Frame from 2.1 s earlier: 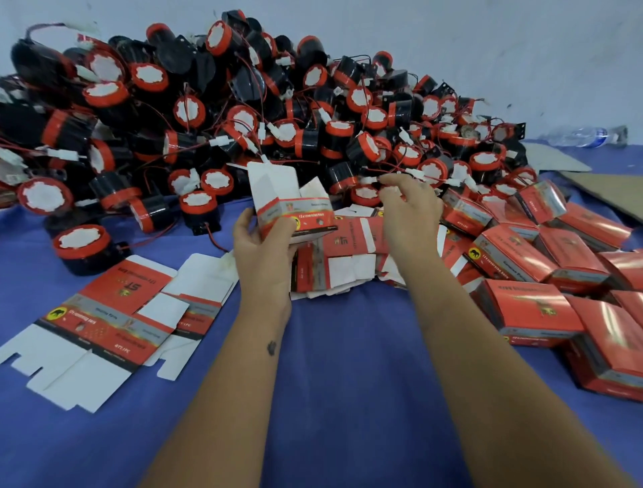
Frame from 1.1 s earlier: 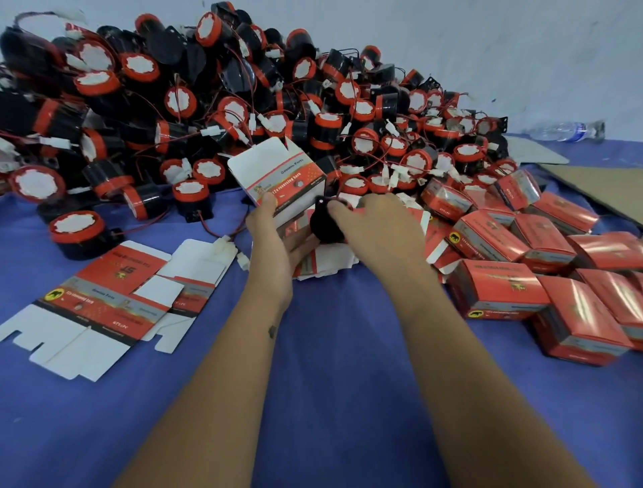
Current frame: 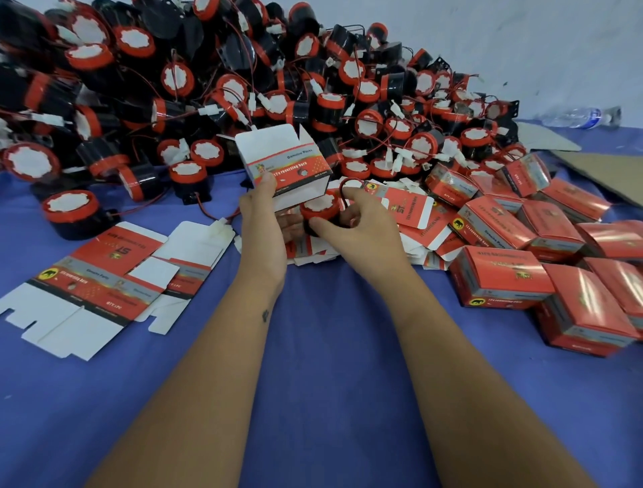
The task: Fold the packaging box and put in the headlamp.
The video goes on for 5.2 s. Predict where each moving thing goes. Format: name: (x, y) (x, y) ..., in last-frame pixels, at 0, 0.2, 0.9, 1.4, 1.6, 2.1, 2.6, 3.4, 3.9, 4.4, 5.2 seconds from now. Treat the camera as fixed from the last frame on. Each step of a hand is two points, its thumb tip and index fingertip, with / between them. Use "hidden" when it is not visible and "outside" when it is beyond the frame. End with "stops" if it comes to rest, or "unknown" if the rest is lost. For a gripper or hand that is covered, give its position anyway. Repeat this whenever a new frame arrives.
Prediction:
red packaging box: (287, 169) (311, 173) (306, 187) (312, 189) (301, 186) (293, 185) (310, 188) (318, 192) (320, 194) (315, 194) (304, 200)
black and red headlamp: (320, 211) (341, 212) (345, 179) (313, 201) (290, 195) (281, 198) (291, 197) (302, 203) (303, 203) (298, 205) (295, 207)
left hand: (267, 176)/(279, 181) (297, 181)/(296, 187) (328, 218)/(296, 178) (322, 220)/(302, 187) (288, 216)/(282, 165) (294, 192)/(267, 177) (291, 194)/(289, 172) (301, 196)/(295, 168) (305, 195)/(292, 166) (298, 199)/(293, 192) (296, 201)/(295, 180)
right hand: (315, 216)/(329, 200) (310, 218)/(343, 197) (329, 196)/(353, 165) (326, 201)/(321, 188) (348, 186)/(346, 173) (337, 208)/(335, 219) (322, 202)/(319, 206) (340, 183)/(336, 187) (355, 184)/(348, 173) (343, 208)/(343, 208) (350, 201)/(336, 177)

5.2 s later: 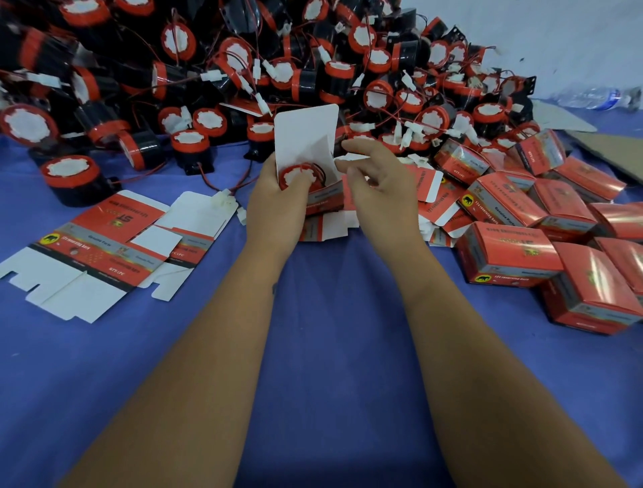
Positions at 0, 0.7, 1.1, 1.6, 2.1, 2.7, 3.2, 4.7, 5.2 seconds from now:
red packaging box: (309, 171) (306, 173) (309, 182) (313, 189) (311, 187) (316, 197) (318, 189) (320, 186) (315, 180)
left hand: (301, 171)/(301, 150) (290, 182)/(286, 137) (294, 180)/(295, 168) (284, 186)/(306, 155) (302, 189)/(302, 157) (302, 187)/(309, 161) (297, 185)/(302, 172) (288, 200)/(314, 173) (295, 179)/(290, 154)
right hand: (357, 173)/(344, 147) (320, 185)/(316, 183) (317, 186)/(336, 150) (328, 195)/(319, 170) (330, 192)/(322, 168) (338, 183)/(329, 166) (340, 187)/(339, 179) (363, 209)/(341, 171) (340, 199)/(324, 185)

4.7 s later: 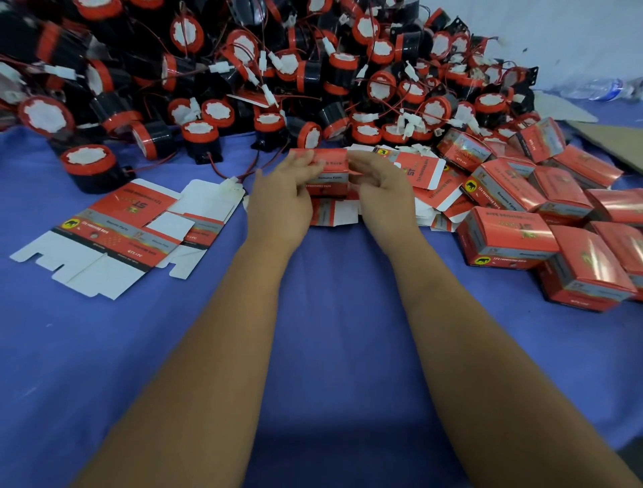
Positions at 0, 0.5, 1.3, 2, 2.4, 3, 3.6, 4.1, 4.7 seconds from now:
red packaging box: (327, 172) (322, 168) (479, 89) (485, 107) stops
red packaging box: (330, 211) (330, 211) (349, 149) (338, 165) (326, 109) (274, 71) (305, 57) (306, 93) (313, 126)
left hand: (296, 187)/(321, 161) (303, 166)/(298, 142) (321, 188)/(332, 176) (343, 207)/(337, 170) (307, 178)/(290, 128) (227, 113)/(226, 109) (290, 132)/(287, 87) (265, 121)/(277, 91) (285, 132)/(297, 108)
right hand: (367, 195)/(346, 159) (345, 186)/(330, 173) (458, 89)/(500, 92) (348, 177)/(358, 167) (362, 143)/(360, 139) (341, 139)/(330, 125) (313, 142)/(334, 101) (310, 139)/(323, 116) (313, 163)/(328, 126)

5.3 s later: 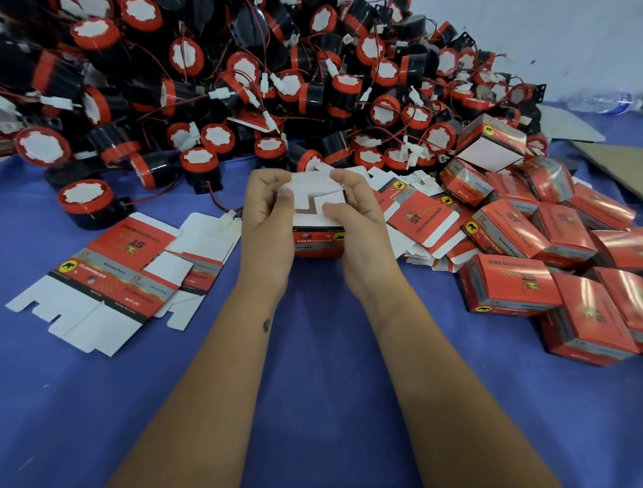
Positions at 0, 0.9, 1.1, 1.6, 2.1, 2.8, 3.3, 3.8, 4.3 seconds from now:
red packaging box: (316, 214) (307, 219) (310, 221) (295, 205) (311, 183) (268, 162) (277, 166) (279, 158) (308, 181)
black and red headlamp: (336, 147) (336, 147) (336, 147) (336, 147) (336, 147) (336, 147) (343, 136) (377, 134) (337, 173)
left hand: (286, 191)/(297, 176) (292, 211)/(296, 180) (298, 216)/(303, 183) (252, 183)/(268, 174) (257, 179)/(284, 161) (272, 184)/(273, 173) (280, 185)/(283, 175) (308, 194)/(273, 175) (330, 215)/(306, 178)
right hand: (322, 212)/(318, 179) (329, 202)/(313, 183) (325, 213)/(317, 191) (339, 185)/(308, 192) (355, 206)/(357, 199) (362, 174)/(341, 134) (328, 156)/(347, 132) (353, 160)/(390, 126) (326, 190)/(346, 161)

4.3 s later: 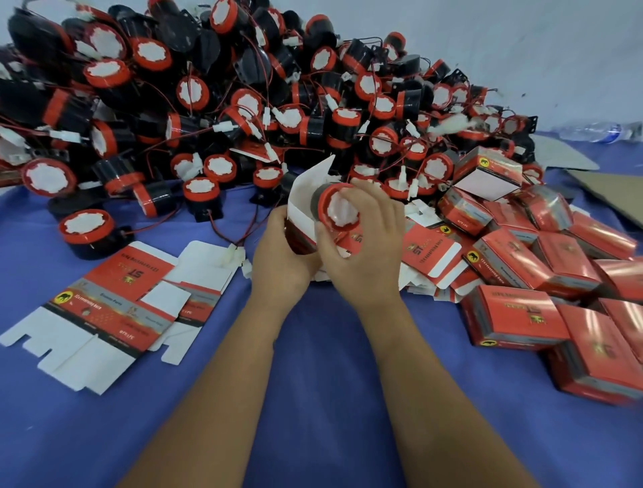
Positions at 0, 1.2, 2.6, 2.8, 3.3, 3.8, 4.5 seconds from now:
red packaging box: (307, 211) (315, 212) (300, 227) (309, 223) (312, 225) (311, 222) (310, 235)
black and red headlamp: (336, 206) (324, 216) hidden (305, 237) (299, 235) (299, 233) hidden
left hand: (329, 245)/(306, 209) (326, 253)/(315, 208) (303, 217)/(298, 219) (330, 232)/(309, 212) (313, 230)/(301, 204) (310, 226)/(294, 197) (291, 228)/(297, 206)
right hand: (325, 221)/(344, 193) (324, 243)/(323, 208) (306, 207)/(301, 220) (326, 203)/(309, 196) (325, 216)/(322, 192) (327, 228)/(332, 201) (329, 232)/(323, 203)

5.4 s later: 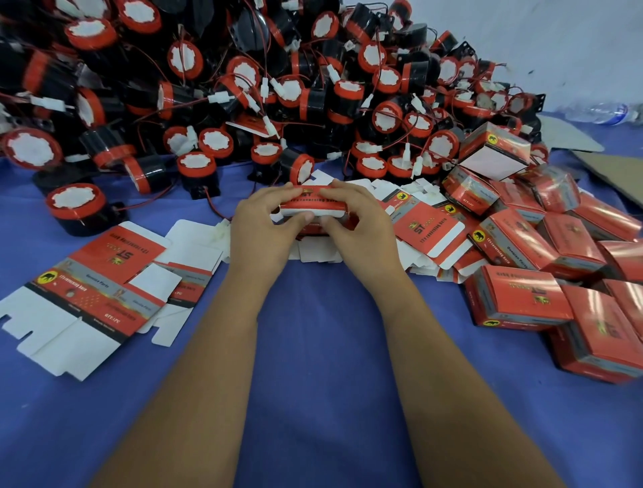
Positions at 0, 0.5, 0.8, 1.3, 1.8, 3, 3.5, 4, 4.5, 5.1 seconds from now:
red packaging box: (313, 206) (316, 212) (317, 210) (321, 208) (318, 207) (411, 151) (547, 197) stops
red packaging box: hidden hidden hidden (325, 247) (325, 247) (342, 204) (335, 209) (301, 167) (291, 187) (297, 190)
left hand: (306, 210)/(299, 182) (308, 203)/(304, 188) (308, 210)/(306, 196) (305, 224)/(313, 205) (295, 231)/(305, 205) (305, 222)/(313, 202) (310, 214)/(310, 201) (271, 186)/(258, 170) (246, 173)/(245, 172) (256, 159)/(260, 120)
right hand: (325, 217)/(321, 189) (334, 207)/(327, 191) (331, 213)/(329, 199) (338, 217)/(326, 216) (338, 222)/(330, 219) (398, 169)/(414, 164) (367, 204)/(365, 194) (361, 183)/(350, 157) (325, 218)/(326, 192) (303, 216)/(306, 183)

